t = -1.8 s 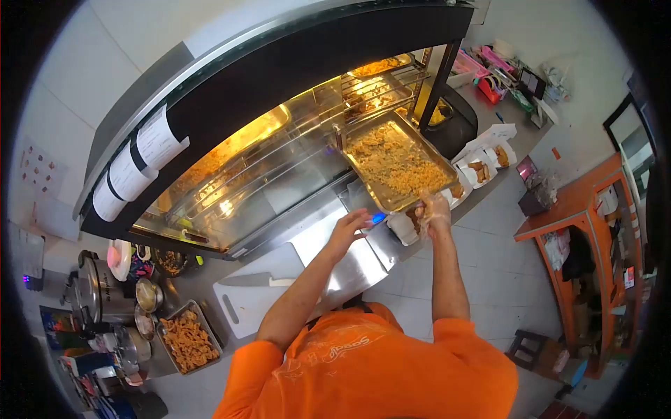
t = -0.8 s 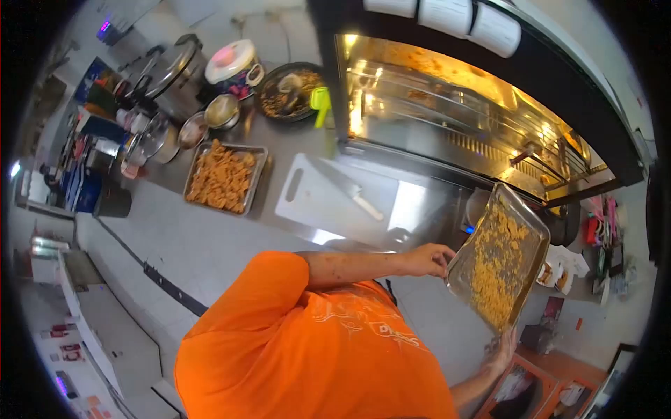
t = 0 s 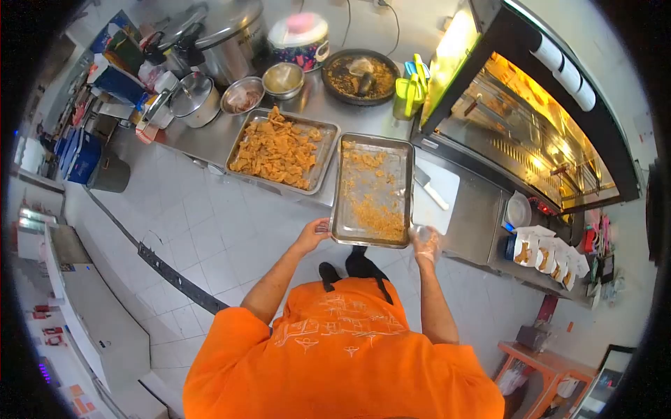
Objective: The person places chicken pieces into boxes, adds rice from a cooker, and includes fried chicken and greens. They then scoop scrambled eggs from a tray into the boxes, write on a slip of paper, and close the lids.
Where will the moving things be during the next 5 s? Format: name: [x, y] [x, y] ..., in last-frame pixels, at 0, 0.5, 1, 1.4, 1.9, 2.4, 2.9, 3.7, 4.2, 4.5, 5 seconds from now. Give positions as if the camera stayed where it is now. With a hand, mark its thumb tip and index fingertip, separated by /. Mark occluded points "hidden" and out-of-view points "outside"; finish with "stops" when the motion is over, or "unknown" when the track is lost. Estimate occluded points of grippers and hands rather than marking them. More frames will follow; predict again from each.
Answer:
metal tray with crumbs: [373, 191] [373, 180] [373, 179] [376, 175] [378, 177] [379, 180] [379, 180] [379, 180] [379, 180] [379, 180] [384, 182]
metal tray of fried chicken: [282, 151] [282, 151] [282, 151] [282, 151] [282, 151] [281, 150] [276, 152] [505, 243] [561, 231] [553, 206] [565, 181]
left hand: [331, 235]/[331, 220] [333, 229]/[331, 216] [334, 225]/[331, 214] [342, 218]/[337, 206] [321, 206]/[320, 198] [230, 164]/[226, 162] [214, 147]/[219, 153] [432, 152]/[441, 165] [433, 187]/[435, 196] [426, 188]/[427, 196] [414, 194]/[414, 202]
right hand: [416, 234]/[428, 227] [348, 147]/[354, 141] [347, 143]/[342, 135] [336, 132]/[339, 126] [354, 158]/[356, 154] [318, 138]/[324, 145] [318, 165]/[327, 165] [518, 311]/[521, 307] [566, 267]/[563, 267] [557, 231]/[556, 230] [571, 190]/[565, 192]

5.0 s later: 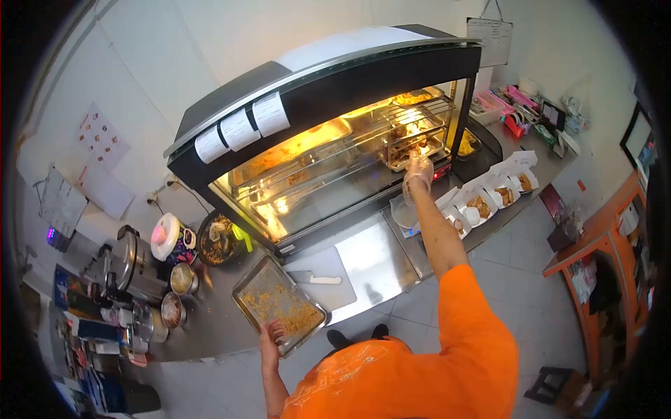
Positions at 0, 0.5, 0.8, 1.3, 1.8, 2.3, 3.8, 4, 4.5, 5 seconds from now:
metal tray with crumbs: [279, 306] [277, 306] [275, 308] [275, 308] [259, 316] [204, 328] hidden hidden hidden hidden
metal tray of fried chicken: [413, 145] [397, 144] [399, 144] [404, 144] [404, 144] [404, 144] [404, 144] [404, 144] [404, 144] hidden
sliding glass door of the food warmer: [315, 178] [315, 178] [315, 178] [315, 178] [315, 178] [315, 178] [315, 178] [315, 178] [384, 150] [373, 155]
left hand: [260, 323]/[278, 320] [249, 338]/[267, 336] [237, 336]/[252, 332] [242, 376]/[256, 372] [235, 377]/[247, 374] [231, 357]/[239, 357] [407, 258]/[417, 259] [424, 203]/[426, 200] [460, 131]/[444, 125] [474, 122]/[457, 120]
right hand: [413, 153]/[413, 159] [398, 148]/[407, 151] [384, 152]/[390, 149] [397, 155]/[402, 161] [286, 322]/[291, 310] [249, 333]/[249, 330] [416, 236]/[428, 227] [471, 220]/[480, 214] [559, 294]/[557, 299] [545, 182]/[546, 183]

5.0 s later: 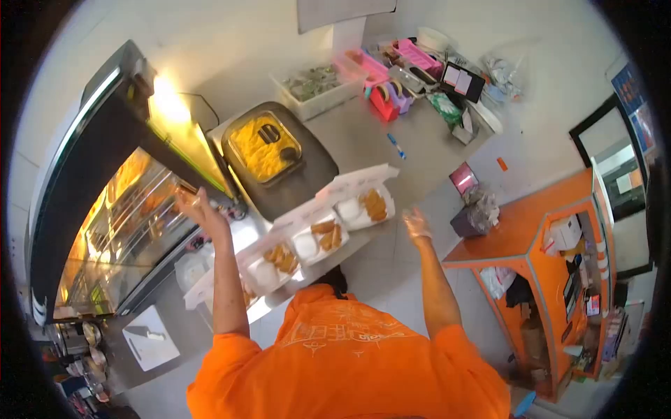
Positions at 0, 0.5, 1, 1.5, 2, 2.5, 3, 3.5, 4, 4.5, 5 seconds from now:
bunch of brown sauce packets: hidden [389, 53] [389, 53] [389, 50] [396, 44] [374, 72] [368, 192] [328, 223] [277, 253] [314, 188] [342, 160]
left hand: [202, 190]/[180, 191] [295, 114]/[284, 108] [399, 52]/[394, 49] [395, 53]/[383, 46] [395, 39]/[391, 38] [371, 61]/[374, 61] [375, 182]/[358, 188] [342, 209]/[329, 217] [290, 251]/[280, 252] [322, 157]/[309, 161] [355, 132]/[346, 132]
right hand: [406, 214]/[412, 209] [384, 181]/[381, 174] [432, 112]/[425, 113] [447, 94]/[440, 93] [451, 100]/[443, 101] [440, 108]/[433, 110] [425, 145]/[419, 143] [418, 160]/[413, 158] [417, 145]/[411, 144] [429, 56]/[429, 55] [406, 56]/[406, 57]

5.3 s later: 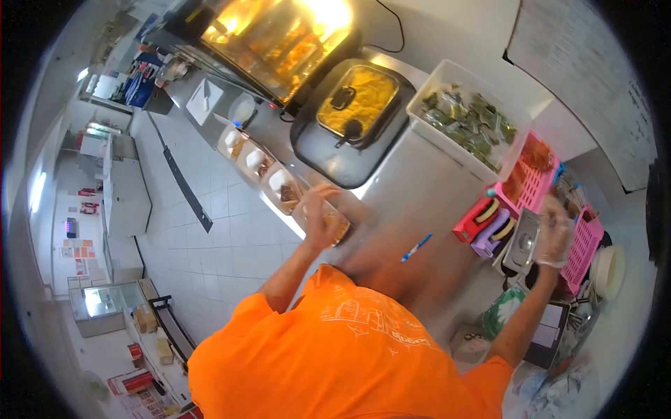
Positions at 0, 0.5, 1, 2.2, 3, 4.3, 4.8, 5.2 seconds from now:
bunch of brown sauce packets: [325, 204] [262, 163] [239, 148] stops
bunch of packets of greens: hidden hidden [467, 147] [356, 177] [315, 209] [263, 162] [226, 135] [229, 141]
left hand: [342, 208]/[336, 192] [237, 161]/[242, 158] [232, 143]/[228, 139] [297, 178]/[308, 155] [275, 208]/[279, 201] [233, 157]/[236, 151] [215, 129]/[209, 124] [298, 109]/[296, 118]
right hand: [545, 205]/[547, 202] [316, 160]/[320, 147] [444, 145]/[449, 145] [332, 167]/[347, 156] [289, 203]/[298, 199] [225, 162]/[235, 140] [326, 141]/[338, 139] [377, 159]/[365, 174]

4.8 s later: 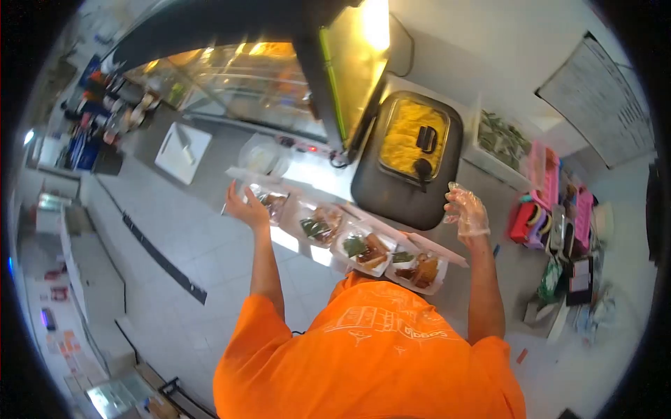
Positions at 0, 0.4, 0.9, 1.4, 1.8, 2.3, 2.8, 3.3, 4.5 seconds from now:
dark mesh food cover: [411, 155] [410, 155] [419, 140] [444, 61] [440, 52] stops
black serving spoon: [423, 171] [423, 171] [423, 171] [423, 167] [424, 150] [422, 165] [432, 161] [412, 168] hidden
left hand: [253, 189]/[241, 182] [380, 153]/[356, 162] [359, 116]/[362, 120] [400, 70]/[403, 71] [394, 147]/[410, 150] [389, 148]/[416, 142] [364, 152]/[383, 164] [373, 156]/[393, 154] [361, 157]/[381, 162]
right hand: [461, 194]/[456, 188] [460, 196]/[444, 212] [478, 183]/[468, 185] [421, 175]/[425, 177] [433, 158]/[433, 157] [431, 171]/[429, 171] [441, 166]/[440, 163] [420, 179]/[419, 178] [537, 385]/[541, 389]

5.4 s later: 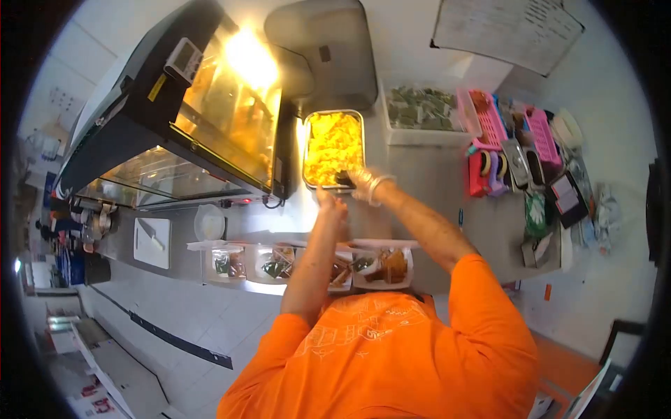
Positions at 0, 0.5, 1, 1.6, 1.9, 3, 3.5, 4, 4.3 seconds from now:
black serving spoon: [344, 178] [344, 176] [337, 174] [348, 171] [362, 159] [388, 277] [399, 263] [353, 154] [346, 172]
scoop of scrambled egg: hidden hidden hidden [344, 170] [358, 153] [381, 278] stops
left hand: [316, 180]/[328, 191] [316, 180]/[342, 189] [309, 187]/[344, 186] [293, 191]/[314, 186] [256, 248]/[270, 232] [272, 257]/[287, 247] [297, 218]/[313, 212] [322, 179]/[348, 180] [319, 180]/[349, 184]
right hand: [356, 189]/[354, 181] [356, 182]/[357, 181] [344, 183]/[344, 181] [355, 168]/[354, 169] [372, 163]/[373, 162] [401, 290]/[397, 283] [414, 272]/[413, 268] [361, 163]/[359, 160] [356, 177]/[357, 179]

